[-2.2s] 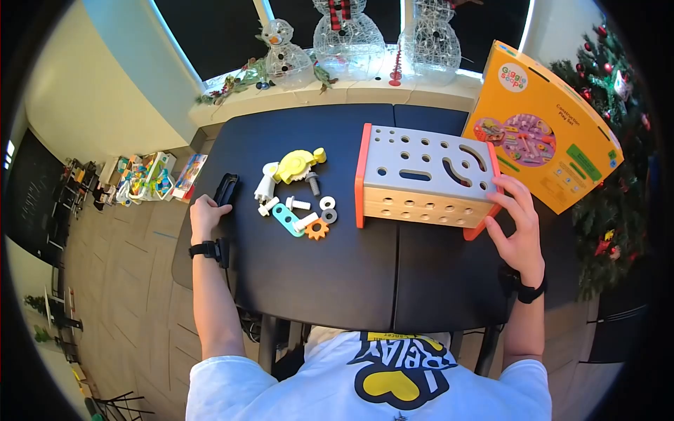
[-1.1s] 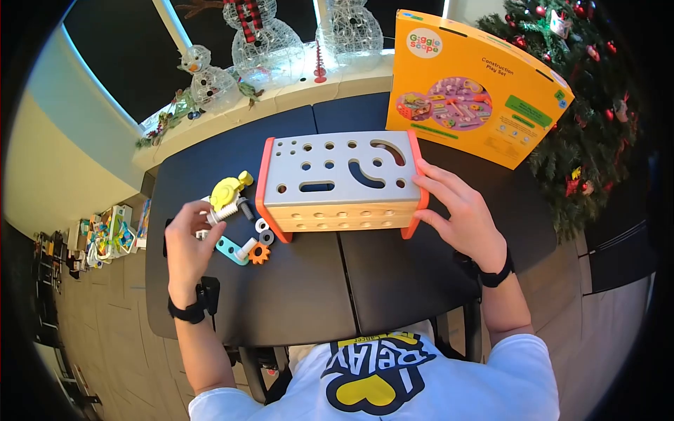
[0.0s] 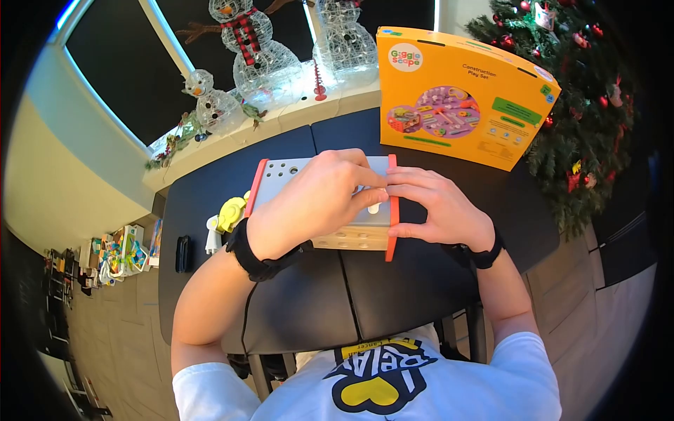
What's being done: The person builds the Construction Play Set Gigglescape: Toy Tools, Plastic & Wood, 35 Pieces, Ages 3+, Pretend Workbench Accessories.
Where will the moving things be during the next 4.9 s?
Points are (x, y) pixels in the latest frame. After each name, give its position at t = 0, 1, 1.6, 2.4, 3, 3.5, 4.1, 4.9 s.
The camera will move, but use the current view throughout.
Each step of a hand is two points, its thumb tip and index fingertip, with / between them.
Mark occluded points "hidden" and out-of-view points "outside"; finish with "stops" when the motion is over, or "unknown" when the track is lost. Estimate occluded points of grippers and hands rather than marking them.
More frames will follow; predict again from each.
left hand: (376, 203)/(380, 183) (370, 201)/(381, 188) (370, 204)/(383, 191) (379, 206)/(383, 188) (373, 209)/(380, 188) (369, 205)/(375, 187) (367, 209)/(376, 194) (374, 217)/(384, 196)

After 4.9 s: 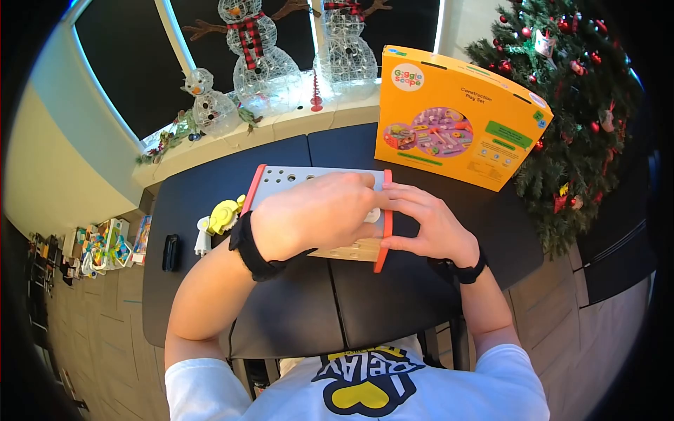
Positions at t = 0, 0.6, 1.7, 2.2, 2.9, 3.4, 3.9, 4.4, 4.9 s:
left hand: (371, 227)/(381, 207) (369, 217)/(370, 206) (362, 221)/(380, 209) (363, 225)/(369, 207) (359, 218)/(359, 206) (370, 216)/(364, 205) (365, 220)/(369, 207) (372, 217)/(378, 205) (374, 225)/(374, 209)

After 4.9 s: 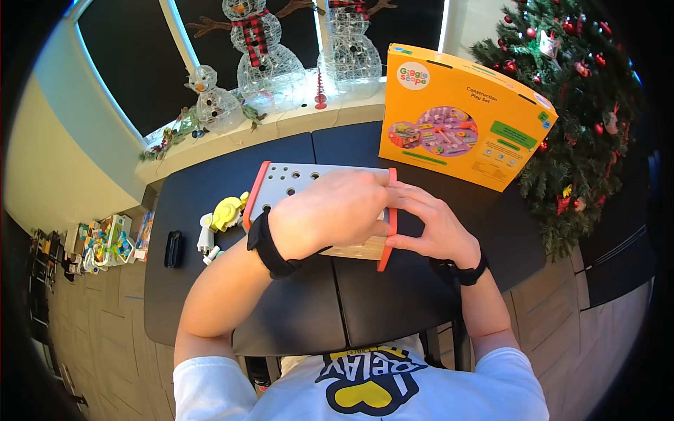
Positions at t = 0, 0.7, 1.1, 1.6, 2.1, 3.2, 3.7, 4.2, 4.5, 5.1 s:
white toy bolt: hidden hidden (378, 220) (380, 217) (376, 216) (375, 215) (374, 216) (372, 217) (374, 216) (392, 211)
left hand: (379, 224)/(379, 208) (373, 220)/(374, 202) (384, 225)/(390, 207) (386, 226)/(389, 207) (379, 220)/(377, 208) (373, 221)/(371, 210) (379, 219)/(371, 215) (301, 215)/(297, 200) (255, 219)/(249, 204) (238, 227)/(245, 217)

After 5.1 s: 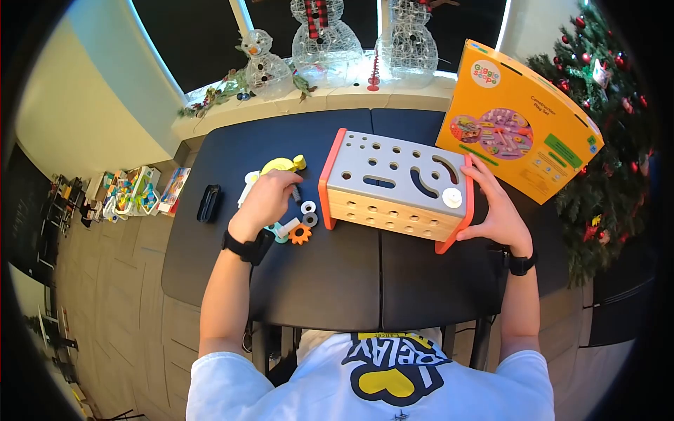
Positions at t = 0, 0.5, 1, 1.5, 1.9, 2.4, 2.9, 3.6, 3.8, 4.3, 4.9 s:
wooden toy workbench with red ends: (394, 187) (398, 183) (398, 183) (399, 181) (401, 181) (402, 181) (403, 176) (408, 173) (409, 171) (409, 174) (404, 183)
white toy bolt: (452, 198) (450, 197) (442, 203) (437, 207) (438, 206) (438, 206) (451, 188) (465, 144) (462, 140) hidden hidden
gray toy bolt: (295, 193) (299, 195) (343, 215) (389, 219) (398, 214) (398, 213) (408, 200) (433, 159) (434, 155) (431, 146) (419, 145)
left hand: (291, 188)/(300, 179) (288, 196)/(292, 194) (344, 223)/(340, 210) (400, 235)/(387, 212) (403, 229)/(389, 216) (350, 187)/(339, 171) (339, 181)/(331, 154) (333, 173)/(330, 149) (334, 174)/(331, 150) (336, 172)/(334, 152) (319, 189)/(316, 184)
right hand: (456, 241)/(463, 168) (454, 242)/(466, 171) (441, 245)/(465, 182) (432, 248)/(464, 188) (434, 245)/(465, 190) (436, 247)/(465, 188) (450, 230)/(471, 166) (487, 162)/(471, 148) (486, 158)/(471, 143) (469, 189)/(474, 143) (463, 175)/(460, 151)

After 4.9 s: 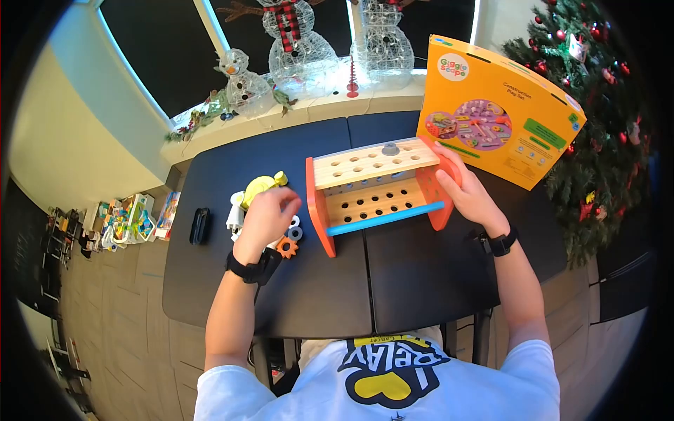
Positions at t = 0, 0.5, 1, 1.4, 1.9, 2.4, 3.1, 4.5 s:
wooden toy workbench with red ends: (379, 188) (376, 188) (383, 183) (383, 183) (383, 183) (379, 186) (378, 195) (399, 219)
white toy bolt: hidden hidden hidden hidden hidden hidden (393, 156) (384, 189)
gray toy bolt: (390, 149) (384, 146) (391, 146) (391, 146) (391, 146) (389, 146) (373, 155) (376, 204)
gray toy nut: (295, 233) (315, 239) (339, 246) (380, 240) (382, 230) (390, 207) (397, 189) hidden
left hand: (298, 203)/(296, 198) (297, 235)/(296, 234) (326, 247)/(328, 239) (368, 246)/(370, 237) (349, 225)/(348, 219) (327, 247)/(328, 200) (324, 223)/(312, 194) (342, 280)/(340, 264)
right hand: (438, 173)/(433, 149) (434, 184)/(448, 141) (381, 266)/(376, 220) (372, 251)/(373, 227) (383, 237)/(384, 225) (391, 215)/(394, 204) (397, 198)/(394, 190) (423, 215)/(410, 209)

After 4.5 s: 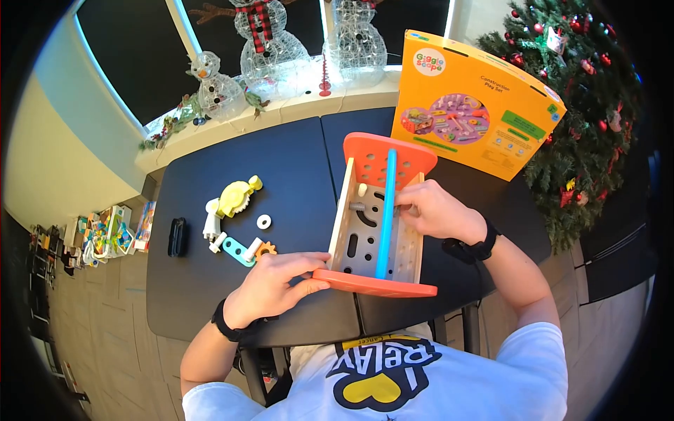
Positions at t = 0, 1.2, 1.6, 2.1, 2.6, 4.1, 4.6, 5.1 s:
left hand: (326, 285)/(322, 269) (328, 206)/(319, 207) (348, 206)/(343, 206) stops
right hand: (403, 213)/(390, 208) (368, 206)/(366, 201) (364, 208)/(368, 199) (366, 215)/(369, 202) (371, 212)/(375, 208) (364, 197)/(370, 205) (366, 219)/(378, 211) (366, 198)/(374, 210)

